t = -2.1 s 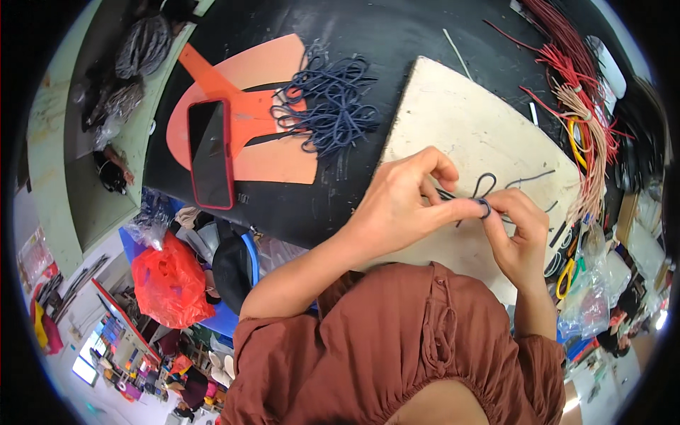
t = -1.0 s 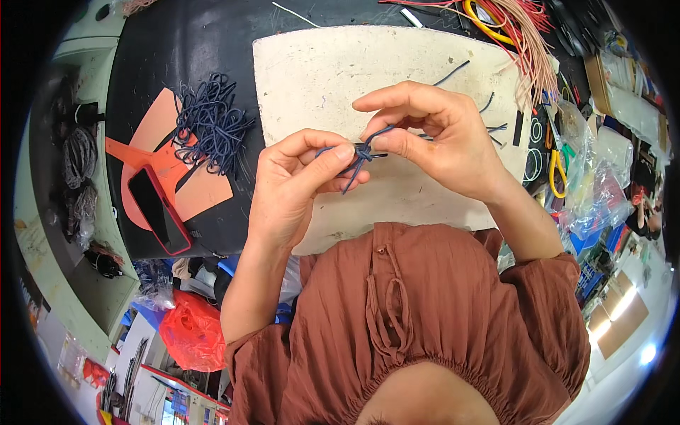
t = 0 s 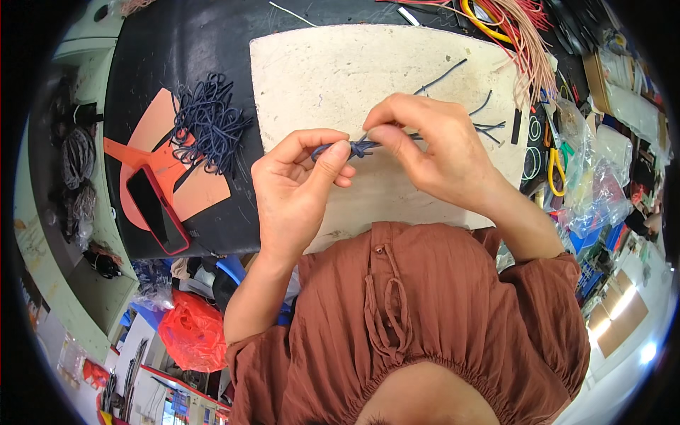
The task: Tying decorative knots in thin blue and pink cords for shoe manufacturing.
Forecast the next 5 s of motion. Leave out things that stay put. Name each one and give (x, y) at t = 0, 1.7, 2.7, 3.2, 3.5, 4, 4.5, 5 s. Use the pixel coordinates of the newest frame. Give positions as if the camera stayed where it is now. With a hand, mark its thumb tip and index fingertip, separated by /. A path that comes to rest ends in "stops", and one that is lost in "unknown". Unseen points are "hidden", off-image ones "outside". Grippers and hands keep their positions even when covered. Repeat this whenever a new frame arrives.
navy blue cord: (357, 148) (350, 140) (370, 135) (364, 126) (363, 128) (365, 146) stops
left hand: (345, 147)/(345, 138) (309, 132)/(324, 134) (345, 142)/(337, 122) (346, 139)/(344, 119) (338, 132)/(344, 126) (348, 147)/(354, 133) (355, 160)/(351, 139) (360, 168)/(355, 133)
right hand: (378, 135)/(378, 125) (393, 143)/(386, 138) (370, 145)/(369, 132) (381, 120)/(364, 122) (394, 114)/(376, 119) (387, 144)/(382, 135) (387, 131)/(372, 131) (374, 151)/(366, 142)

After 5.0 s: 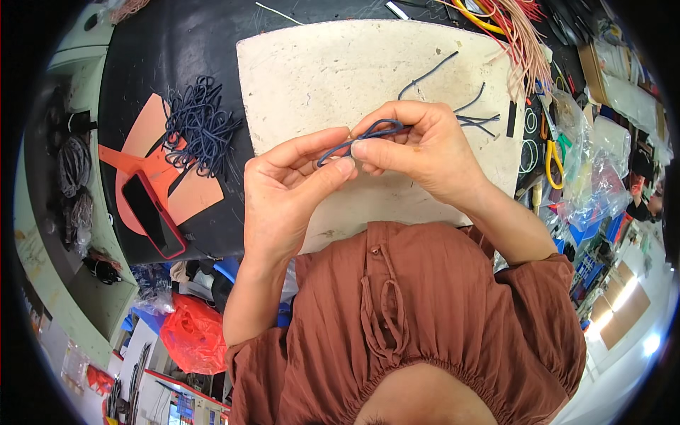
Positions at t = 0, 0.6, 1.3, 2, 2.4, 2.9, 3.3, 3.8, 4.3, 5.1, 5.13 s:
navy blue cord: (354, 141) (348, 140) (358, 150) (346, 146) (347, 148) (321, 136) hidden hidden hidden hidden hidden
navy blue cord: hidden hidden hidden hidden hidden hidden (364, 140) (357, 130) (339, 125) (343, 100) (348, 100)
left hand: (348, 167)/(342, 131) (332, 152)/(332, 131) (356, 154)/(358, 157) (335, 153)/(342, 155) (329, 150)/(342, 158) (307, 150)/(310, 149) (275, 154)/(273, 138) (336, 148)/(333, 128) (312, 122)/(311, 113) (321, 122)/(318, 104) (327, 124)/(323, 106)
right hand: (361, 149)/(353, 140) (369, 129)/(364, 141) (366, 140)/(364, 144) (387, 112)/(371, 138) (369, 140)/(368, 144) (370, 123)/(368, 122) (384, 142)/(386, 137) (382, 136)/(382, 127) (360, 136)/(353, 125) (379, 144)/(381, 139) (379, 141)/(379, 138)

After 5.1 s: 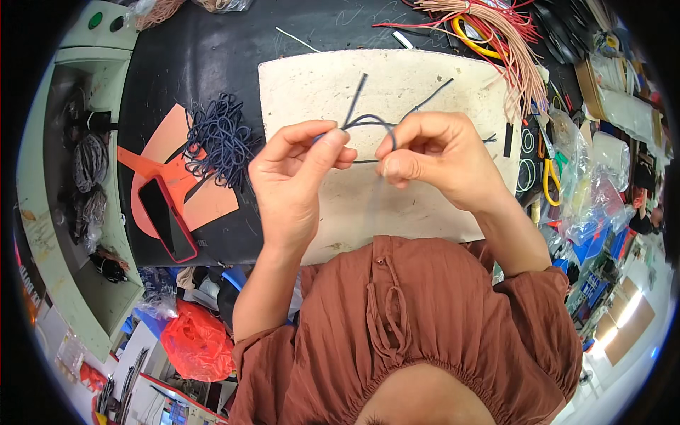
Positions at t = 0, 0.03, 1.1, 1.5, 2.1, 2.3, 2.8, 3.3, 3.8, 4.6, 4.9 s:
navy blue cord: (356, 123) (360, 123) (350, 127) (376, 167) (362, 163) (359, 151) (365, 160) (363, 166) (361, 166) (352, 161) (350, 157)
left hand: (336, 142)/(334, 126) (341, 143)/(338, 127) (337, 140)/(343, 129) (364, 166)/(369, 157) (353, 172)/(342, 165) (334, 157)/(332, 151) (350, 170)/(349, 158) (345, 163)/(349, 160) (348, 166)/(347, 158) (339, 162)/(341, 151) (337, 157)/(342, 146)
right hand: (386, 162)/(387, 158) (385, 160)/(386, 157) (379, 158)/(381, 149) (371, 148)/(368, 148) (383, 164)/(375, 160) (383, 160)/(378, 154) (378, 147)/(369, 131) (382, 152)/(368, 129) (378, 158)/(364, 133) (375, 152)/(373, 136) (365, 163)/(362, 147)

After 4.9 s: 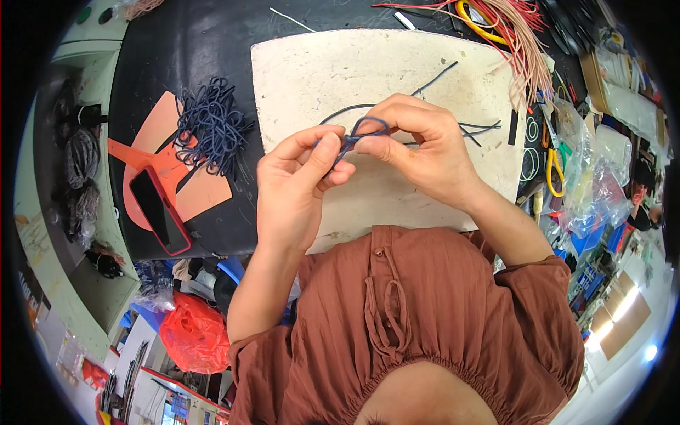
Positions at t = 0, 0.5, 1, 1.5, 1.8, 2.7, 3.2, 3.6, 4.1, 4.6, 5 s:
navy blue cord: (348, 141) (353, 137) (354, 136) (360, 126) (366, 135) (380, 187) (370, 155) (374, 148) (374, 148) (363, 141) hidden
navy blue cord: hidden hidden hidden (394, 144) hidden hidden hidden hidden hidden hidden (372, 156)
left hand: (334, 142)/(340, 129) (337, 140)/(342, 126) (324, 124)/(333, 123) (320, 115)/(330, 99) (361, 145)/(359, 118) (376, 188)/(374, 188) (364, 158)/(365, 159) (358, 142)/(368, 147) (357, 160)/(364, 144) (337, 147)/(340, 133) (297, 160)/(301, 138)
right hand: (364, 147)/(362, 131) (377, 140)/(378, 133) (388, 148)/(397, 144) (396, 139)/(384, 104) (386, 133)/(383, 129) (381, 170)/(392, 180) (402, 132)/(386, 150) (402, 135)/(398, 145) (382, 160)/(374, 143) (374, 147)/(376, 129) (382, 158)/(387, 155)

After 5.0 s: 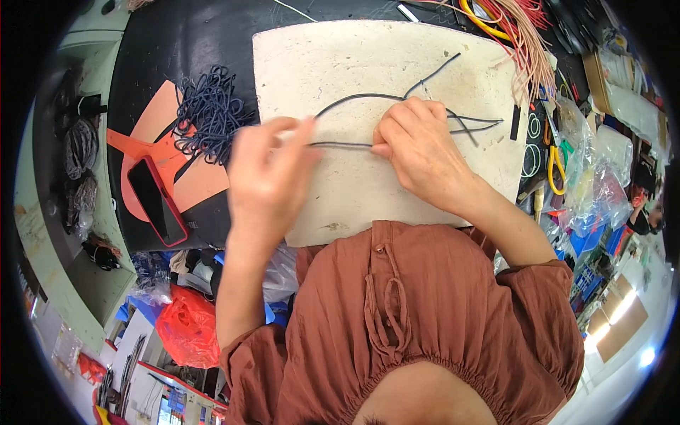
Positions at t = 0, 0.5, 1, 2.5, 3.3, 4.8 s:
navy blue cord: (374, 146) (357, 110) (365, 119) (369, 117) (371, 151) (364, 143)
left hand: (298, 148)/(303, 125) (346, 113)/(337, 103) (348, 126)/(347, 106) (361, 125)/(367, 118) (360, 146)/(347, 132) (354, 136)/(356, 128)
right hand: (383, 148)/(389, 144) (375, 126)/(366, 110) (394, 130)/(392, 126) (374, 125)/(375, 111) (386, 146)/(383, 143) (382, 127)/(378, 119)

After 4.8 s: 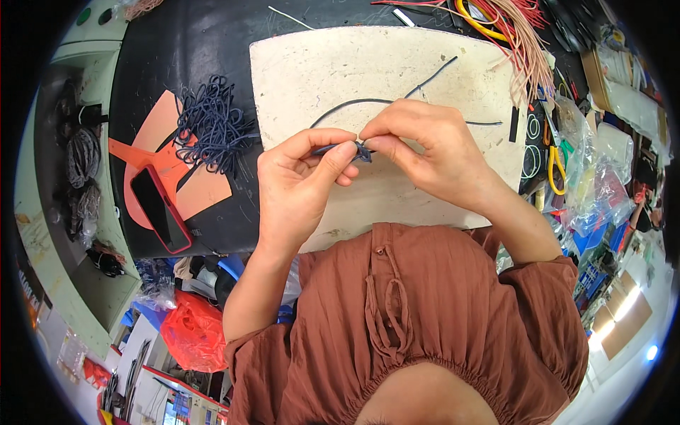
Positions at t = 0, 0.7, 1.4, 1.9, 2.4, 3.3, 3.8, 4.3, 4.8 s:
navy blue cord: (361, 152) (351, 142) (342, 141) (357, 132) (366, 170) (372, 135) (373, 139) (368, 137) (357, 147)
left hand: (351, 146)/(353, 137) (338, 142)/(344, 132) (312, 128)/(321, 127) (308, 122)/(322, 119) (363, 171)/(366, 173) (356, 159)/(359, 139) (354, 170)/(362, 146) (330, 146)/(348, 140) (337, 154)/(335, 133)
right hand: (379, 136)/(375, 128) (373, 150)/(374, 140) (374, 153)/(372, 146) (374, 126)/(365, 109) (371, 153)/(374, 151) (376, 149)/(370, 131) (373, 150)/(363, 137) (385, 130)/(371, 131) (382, 132)/(371, 137)

